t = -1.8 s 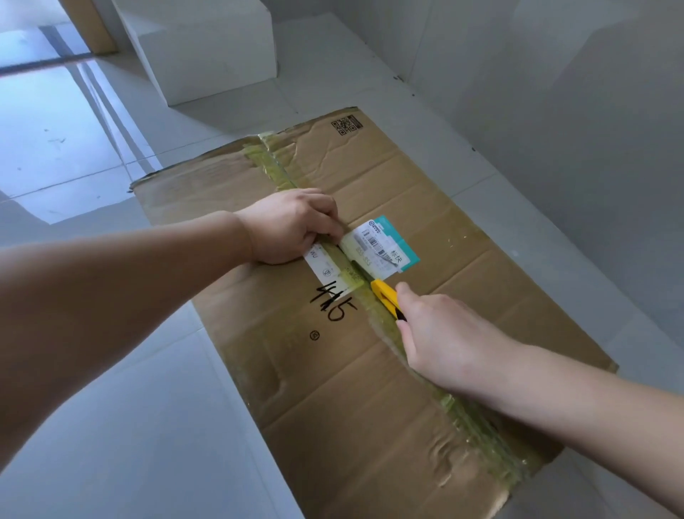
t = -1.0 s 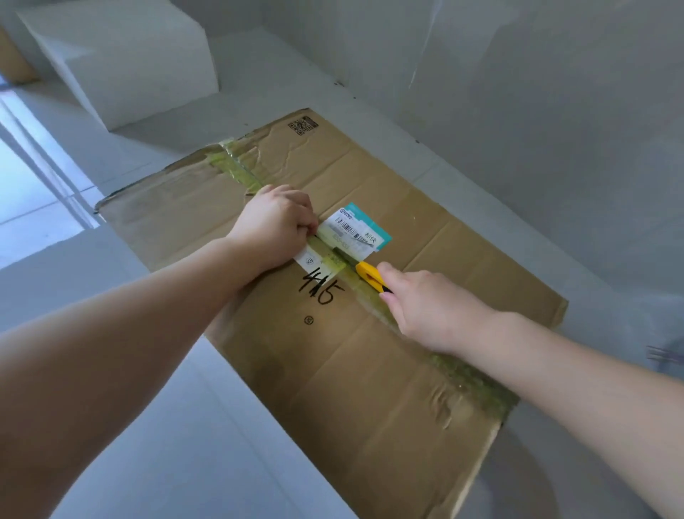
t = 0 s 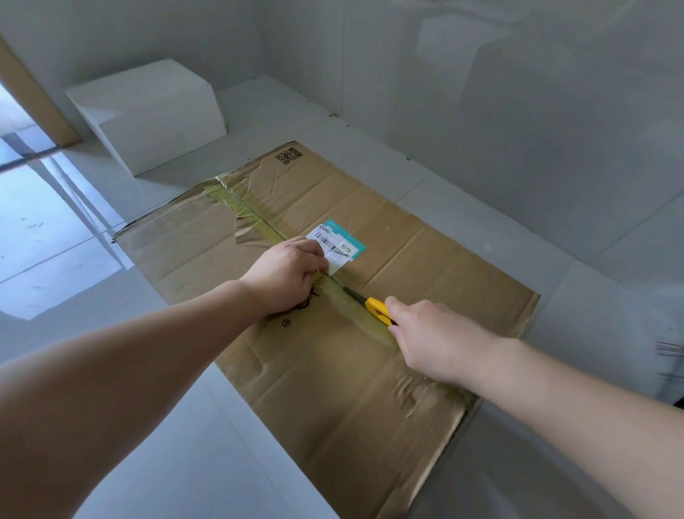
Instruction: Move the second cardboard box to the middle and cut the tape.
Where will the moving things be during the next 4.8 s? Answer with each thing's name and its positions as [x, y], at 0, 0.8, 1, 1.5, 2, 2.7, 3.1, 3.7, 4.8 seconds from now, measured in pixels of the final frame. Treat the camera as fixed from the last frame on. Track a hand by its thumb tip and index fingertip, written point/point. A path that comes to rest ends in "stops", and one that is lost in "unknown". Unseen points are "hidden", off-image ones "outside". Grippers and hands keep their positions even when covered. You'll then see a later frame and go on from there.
yellow utility knife: [378, 310] [431, 349] [433, 351] [460, 372] [484, 389] [513, 409] [516, 412] [538, 428] [431, 228]
left hand: [305, 268]/[324, 276] [314, 274]/[330, 280] [342, 300]/[359, 305] [358, 306]/[372, 314] [379, 322]/[392, 331] [407, 344]/[412, 349] [426, 362]/[431, 366] [441, 374]/[445, 378] [424, 204]/[401, 258]
right hand: [388, 318]/[392, 313] [442, 362]/[441, 351] [443, 365]/[446, 354] [473, 389]/[461, 360] [497, 407]/[487, 384] [530, 430]/[518, 407] [539, 437]/[532, 419] [562, 453]/[554, 433] [448, 215]/[478, 233]

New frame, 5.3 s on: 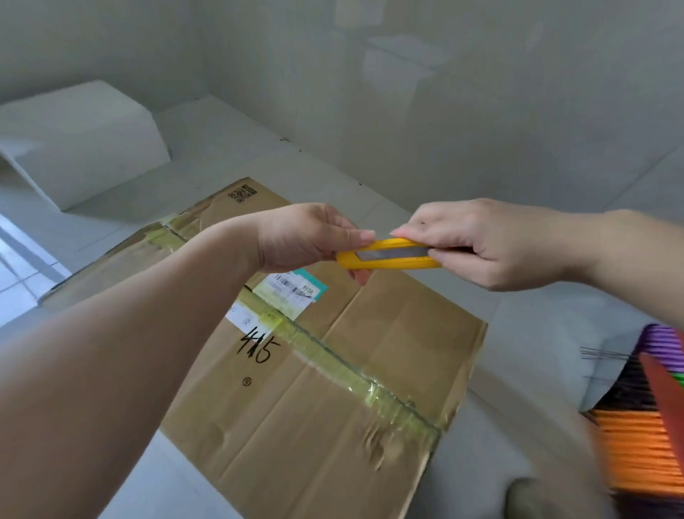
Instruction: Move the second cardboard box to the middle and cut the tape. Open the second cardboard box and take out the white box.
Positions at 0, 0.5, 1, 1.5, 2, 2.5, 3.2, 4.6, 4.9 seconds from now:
yellow utility knife: [390, 255] [497, 260] [478, 275] [496, 289] stops
brown cardboard box with shipping label: [294, 342] [294, 342] [294, 342] [294, 342] [315, 344] [297, 381] [292, 392] [289, 348] [287, 353]
left hand: [379, 242]/[366, 277] [464, 246]/[458, 235] [454, 252]/[450, 244] [326, 297]/[317, 304] [304, 281]/[287, 300] [164, 342]/[145, 341] [157, 415]/[140, 451] [211, 332]/[189, 364] [246, 345]/[230, 380]
right hand: [431, 255]/[390, 243] [501, 269]/[498, 262] [483, 285]/[483, 281] [361, 247]/[350, 239] [299, 294]/[316, 299] [252, 298]/[257, 302] [264, 338]/[272, 340] [346, 260]/[357, 223] [318, 306]/[333, 304]

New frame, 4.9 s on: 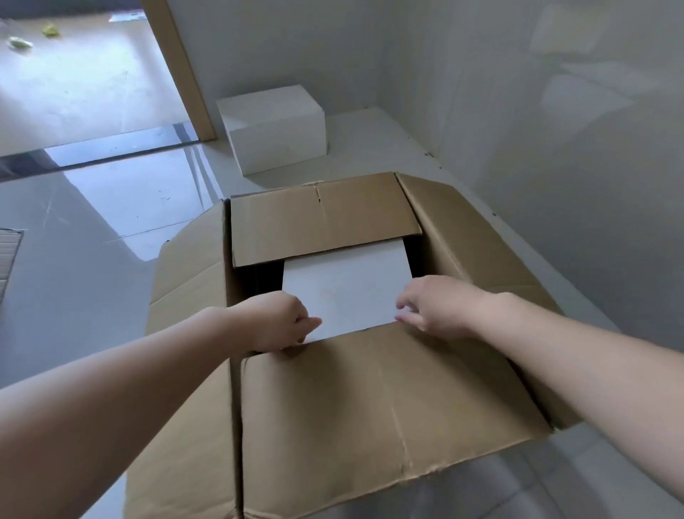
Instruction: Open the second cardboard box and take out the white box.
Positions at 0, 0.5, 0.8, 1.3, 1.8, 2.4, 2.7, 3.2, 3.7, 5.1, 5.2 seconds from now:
brown cardboard box with shipping label: [353, 342] [341, 407] [367, 447] [349, 409] [352, 427] [328, 301] [320, 234] [340, 279] [367, 330] stops
white box: [347, 289] [347, 289] [347, 289] [347, 289] [347, 289] [347, 289] [347, 289] [347, 289] [347, 289] [351, 320] [351, 317]
left hand: [320, 316]/[297, 340] [367, 355]/[347, 378] [414, 480]/[380, 489] [411, 502]/[378, 505] [345, 313]/[351, 300] [295, 228]/[291, 183] [283, 184]/[281, 137] [278, 204]/[272, 177] [302, 250]/[282, 233] [318, 306]/[308, 312] [316, 303]/[307, 309]
right hand: [395, 310]/[412, 316] [479, 427]/[471, 422] outside/[433, 468] [429, 504]/[435, 482] [376, 328]/[377, 328] [341, 253]/[335, 227] [329, 185]/[322, 142] [337, 205]/[345, 171] [377, 281]/[406, 264] [374, 315]/[382, 301] [376, 310]/[383, 295]

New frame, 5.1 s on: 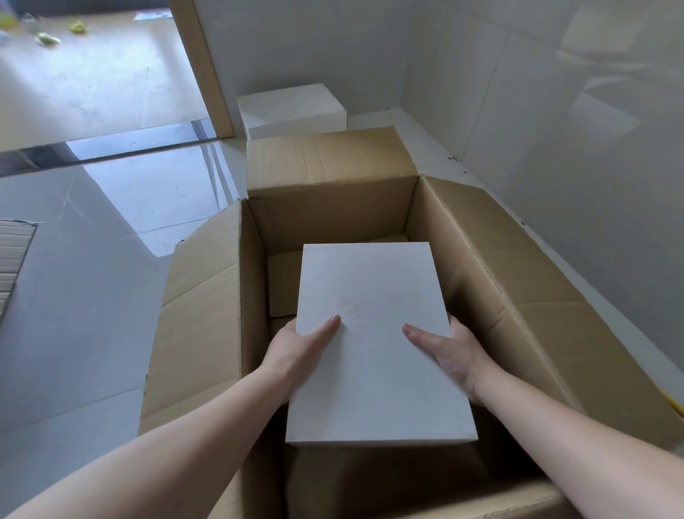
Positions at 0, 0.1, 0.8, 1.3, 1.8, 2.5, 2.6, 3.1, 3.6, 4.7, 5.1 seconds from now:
white box: [374, 334] [375, 331] hidden hidden hidden hidden hidden outside outside [292, 69] [286, 65]

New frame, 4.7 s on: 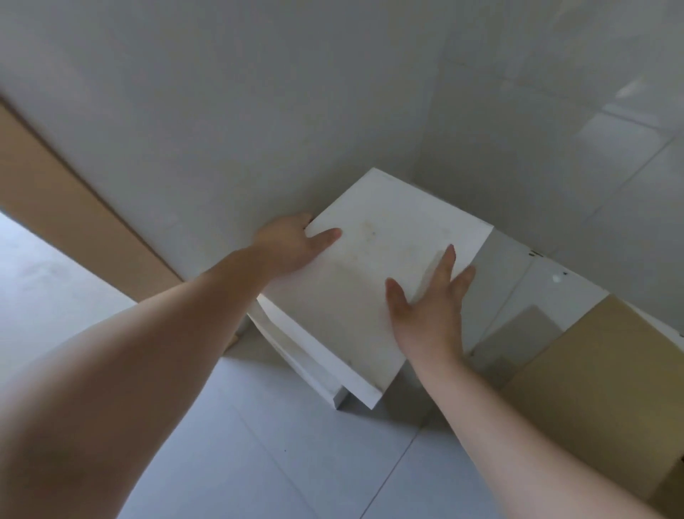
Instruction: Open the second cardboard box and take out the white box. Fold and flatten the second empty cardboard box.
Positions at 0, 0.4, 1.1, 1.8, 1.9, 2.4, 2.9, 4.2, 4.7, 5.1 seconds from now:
white box: [374, 278] [369, 278] [411, 227] [447, 169] [447, 170] [430, 160] stops
white box: [315, 372] [315, 372] [378, 329] [417, 258] [417, 260] [418, 253] [419, 259] [414, 255] [428, 236] [428, 236]
left hand: [338, 227]/[320, 227] [260, 278]/[256, 305] [345, 230]/[356, 266] [402, 164]/[400, 196] [402, 167]/[401, 197] [396, 157]/[408, 192] [396, 174]/[397, 202] [414, 157]/[399, 184] [446, 163]/[429, 185] outside/[580, 125]
right hand: [392, 277]/[450, 248] [387, 277]/[430, 254] [444, 228]/[483, 221] [476, 164]/[506, 162] [477, 165]/[501, 165] [466, 142]/[485, 148] [476, 199]/[454, 207] [454, 201]/[437, 225] [550, 152]/[554, 171] outside

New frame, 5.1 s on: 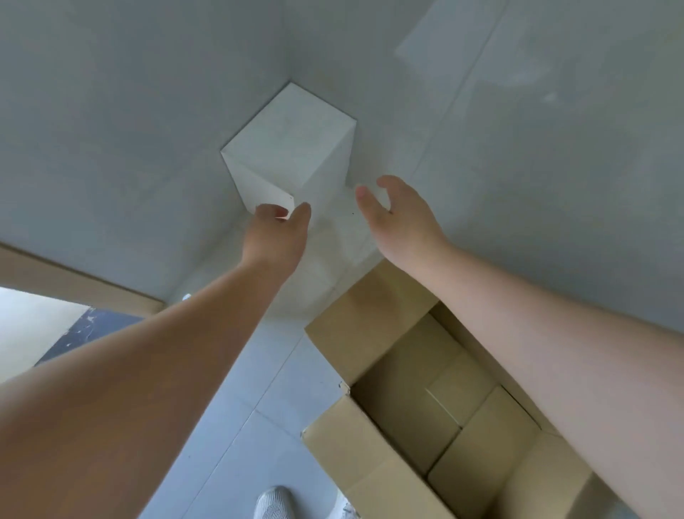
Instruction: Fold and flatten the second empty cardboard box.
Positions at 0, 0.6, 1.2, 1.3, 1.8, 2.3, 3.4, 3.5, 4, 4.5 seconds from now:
brown cardboard box with shipping label: [449, 412] [449, 412] [449, 412] [449, 412] [449, 412] [455, 394] [635, 316] [555, 316] [483, 355] [486, 424]
left hand: [300, 203]/[279, 220] [402, 314]/[399, 327] outside/[639, 429] outside/[642, 435] [577, 418]/[579, 391] [546, 404]/[557, 382] [663, 426]/outside [570, 421]/[642, 408] [543, 469]/[557, 433] [666, 490]/[652, 445]
right hand: [360, 182]/[378, 173] [478, 292]/[486, 269] outside outside [628, 453]/[634, 433] [586, 455]/[593, 461] outside [671, 459]/outside [649, 474]/[642, 419] outside/[630, 470]

